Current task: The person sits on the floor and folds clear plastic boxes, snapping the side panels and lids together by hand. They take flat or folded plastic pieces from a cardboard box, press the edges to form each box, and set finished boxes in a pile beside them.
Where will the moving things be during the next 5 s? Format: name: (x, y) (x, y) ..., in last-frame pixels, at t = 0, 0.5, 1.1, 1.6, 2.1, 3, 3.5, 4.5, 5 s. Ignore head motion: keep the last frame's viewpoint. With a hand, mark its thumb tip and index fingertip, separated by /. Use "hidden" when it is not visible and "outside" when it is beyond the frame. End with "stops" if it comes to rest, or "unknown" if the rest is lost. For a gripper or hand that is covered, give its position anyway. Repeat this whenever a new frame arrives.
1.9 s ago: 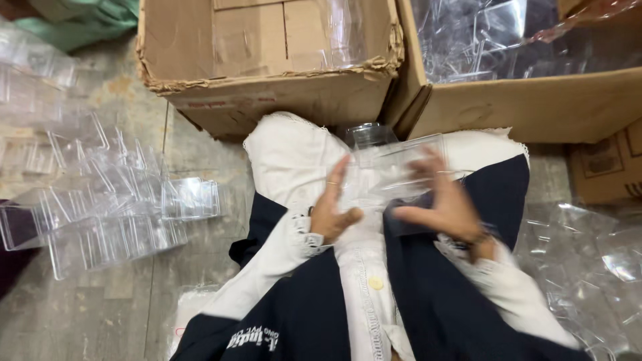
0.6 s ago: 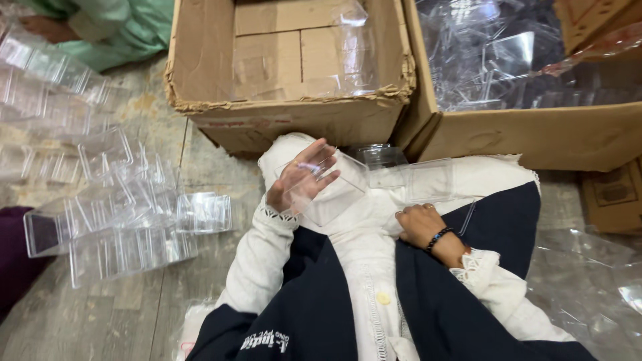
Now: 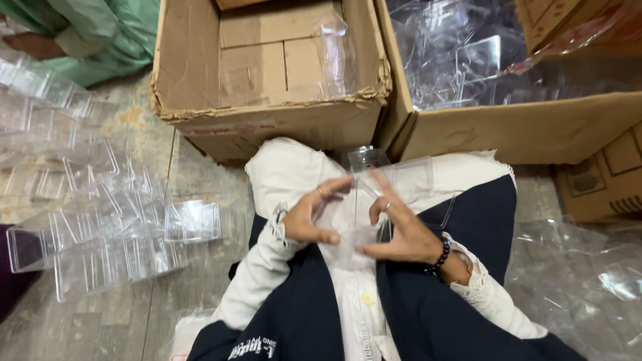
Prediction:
clear plastic box: (343, 209) (344, 202) (349, 189) (352, 196) (336, 188) (330, 183) (184, 223) (194, 221) (194, 221)
clear plastic box: (406, 179) (406, 179) (406, 179) (406, 179) (406, 179) (406, 179) (379, 180) (325, 182) (310, 172)
clear plastic lid: (371, 211) (373, 187) (369, 189) (367, 191) (345, 185) hidden hidden hidden hidden
left hand: (333, 235)/(342, 175) (315, 184)/(318, 178) (326, 178)/(326, 149) (352, 201)/(336, 160) (311, 178)/(314, 154) (328, 207)/(319, 195) (196, 238)/(180, 225) (310, 185)/(310, 160) (268, 165)/(313, 147)
right hand: (362, 243)/(377, 220) (383, 177)/(382, 170) (364, 196)/(368, 167) (362, 205)/(371, 172) (352, 216)/(349, 160) (353, 185)/(355, 166) (371, 176)/(371, 159) (364, 196)/(359, 178) (397, 217)/(393, 184)

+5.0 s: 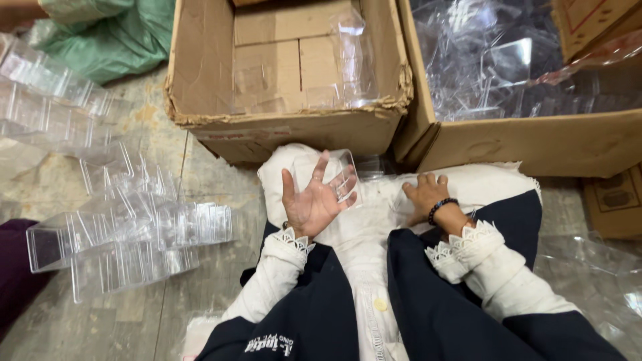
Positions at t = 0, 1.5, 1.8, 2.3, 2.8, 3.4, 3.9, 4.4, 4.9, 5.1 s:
clear plastic box: (324, 183) (347, 215) (329, 216) (333, 211) (328, 213) (330, 208) (332, 207) (328, 202) (308, 183) (309, 185)
clear plastic lid: (411, 201) (370, 217) (342, 213) (338, 203) (334, 206) (338, 200) (341, 199) (336, 196) (322, 182) (321, 182)
left hand: (282, 172)/(327, 154) (339, 203)/(343, 184) (316, 196)/(324, 188) (338, 231)/(311, 187) (335, 237)/(311, 194) (340, 233)/(318, 188) (339, 235)/(320, 186) (339, 227)/(316, 178) (325, 212)/(300, 164) (334, 220)/(300, 178)
right hand: (411, 224)/(408, 190) (360, 253)/(363, 193) (338, 235)/(336, 189) (324, 211)/(324, 181) (324, 217)/(322, 185) (327, 211)/(329, 178) (330, 211)/(338, 178) (331, 210)/(332, 181) (319, 209)/(315, 165) (318, 207)/(314, 162)

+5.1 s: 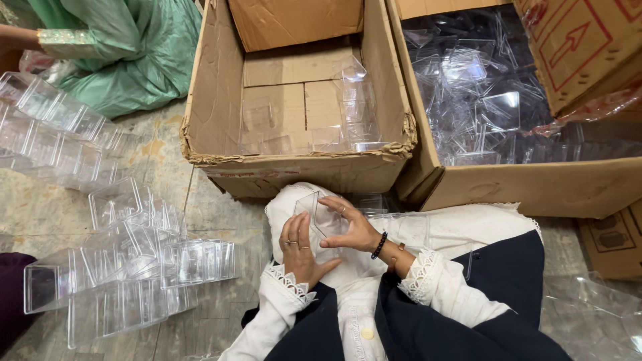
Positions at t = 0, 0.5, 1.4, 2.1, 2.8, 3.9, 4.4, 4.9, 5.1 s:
clear plastic box: (319, 226) (313, 222) (326, 234) (327, 248) (178, 265) (196, 262) stops
clear plastic box: hidden hidden hidden hidden hidden hidden (353, 65) (343, 72) (337, 64)
clear plastic lid: hidden hidden hidden hidden hidden (384, 211) (384, 228) (383, 243) (383, 249)
left hand: (339, 259)/(307, 217) (331, 245)/(297, 210) (312, 237)/(309, 226) (316, 243)/(318, 243) (178, 260)/(183, 266) (308, 122)/(299, 120) (359, 83)/(351, 62) (350, 84)/(347, 59) (340, 65)/(337, 47)
right hand: (324, 246)/(321, 200) (313, 239)/(313, 199) (349, 239)/(350, 211) (352, 252)/(349, 225) (365, 238)/(357, 217) (395, 221)/(389, 198) unknown

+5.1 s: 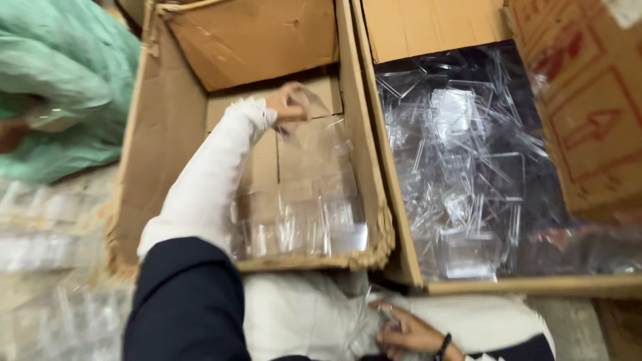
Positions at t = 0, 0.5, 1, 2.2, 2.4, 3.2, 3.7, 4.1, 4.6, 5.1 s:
clear plastic box: (304, 113) outside outside outside outside outside outside stops
clear plastic box: hidden hidden hidden hidden hidden hidden hidden (269, 200) (286, 153) (248, 91)
clear plastic lid: (369, 319) (386, 302) outside outside (327, 348) hidden hidden hidden hidden hidden
left hand: (307, 116)/(306, 87) (197, 345)/(269, 279) outside/(270, 314) (297, 339)/(319, 316) (311, 357)/(284, 311) outside outside (273, 286)/(250, 287) (278, 175)/(277, 157) (260, 121)/(256, 113)
right hand: (380, 339)/(372, 305) (392, 328)/(402, 299) outside/(382, 353) outside/(326, 351) outside/(324, 343) (336, 334)/(332, 307) (343, 276)/(340, 254) (375, 294)/(360, 285) (475, 343)/(484, 325) (472, 355)/(487, 335)

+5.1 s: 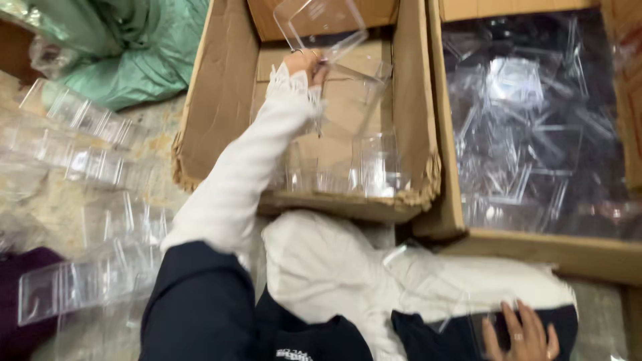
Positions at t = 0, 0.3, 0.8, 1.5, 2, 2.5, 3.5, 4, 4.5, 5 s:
clear plastic box: (321, 27) (402, 214) (395, 250) (376, 320) (367, 301) (369, 332) (360, 339) (315, 288) (310, 312) (314, 310)
clear plastic lid: (497, 326) (502, 317) (479, 317) (408, 315) (406, 314) (400, 334) (390, 338) (329, 278) (332, 300) (338, 296)
left hand: (322, 64)/(320, 55) (385, 256)/(388, 248) (383, 278)/(362, 257) (371, 349)/(380, 317) (357, 283)/(356, 244) (364, 334)/(359, 259) outside/(346, 270) (339, 314)/(282, 259) (279, 325)/(294, 245) (302, 323)/(305, 240)
right hand: (486, 322)/(505, 305) (493, 316)/(508, 298) (457, 352)/(481, 297) (391, 345)/(404, 282) (398, 325)/(405, 277) (386, 356)/(408, 300) outside/(396, 321) (328, 270)/(329, 244) (327, 334)/(343, 267) (333, 342)/(350, 271)

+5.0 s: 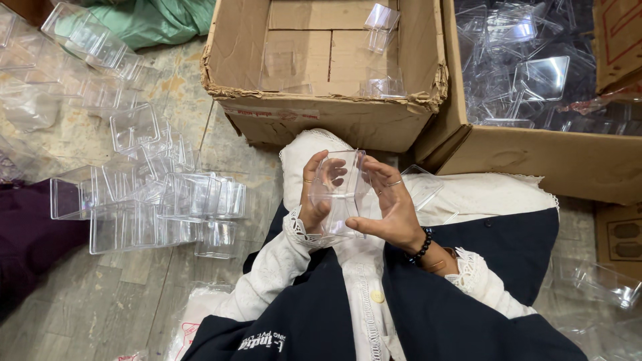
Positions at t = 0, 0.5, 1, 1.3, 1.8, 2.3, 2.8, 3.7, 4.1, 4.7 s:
clear plastic box: (336, 193) (340, 192) (344, 199) (337, 200) (328, 171) (327, 173) (327, 165) (330, 166) (330, 171) (330, 175)
left hand: (323, 208)/(322, 152) (328, 205)/(325, 150) (345, 196)/(330, 159) (329, 180)/(334, 170) (344, 205)/(309, 153) (339, 195)/(311, 152) (339, 189)/(309, 143) (332, 189)/(321, 137) (325, 195)/(324, 138) (329, 202)/(325, 144)
right hand: (351, 225)/(367, 165) (353, 223)/(366, 168) (355, 201)/(363, 173) (359, 230)/(353, 176) (335, 178)/(338, 145) (327, 172)/(333, 148) (327, 178)/(329, 148) (343, 198)/(336, 147) (333, 201)/(327, 154) (336, 205)/(327, 161)

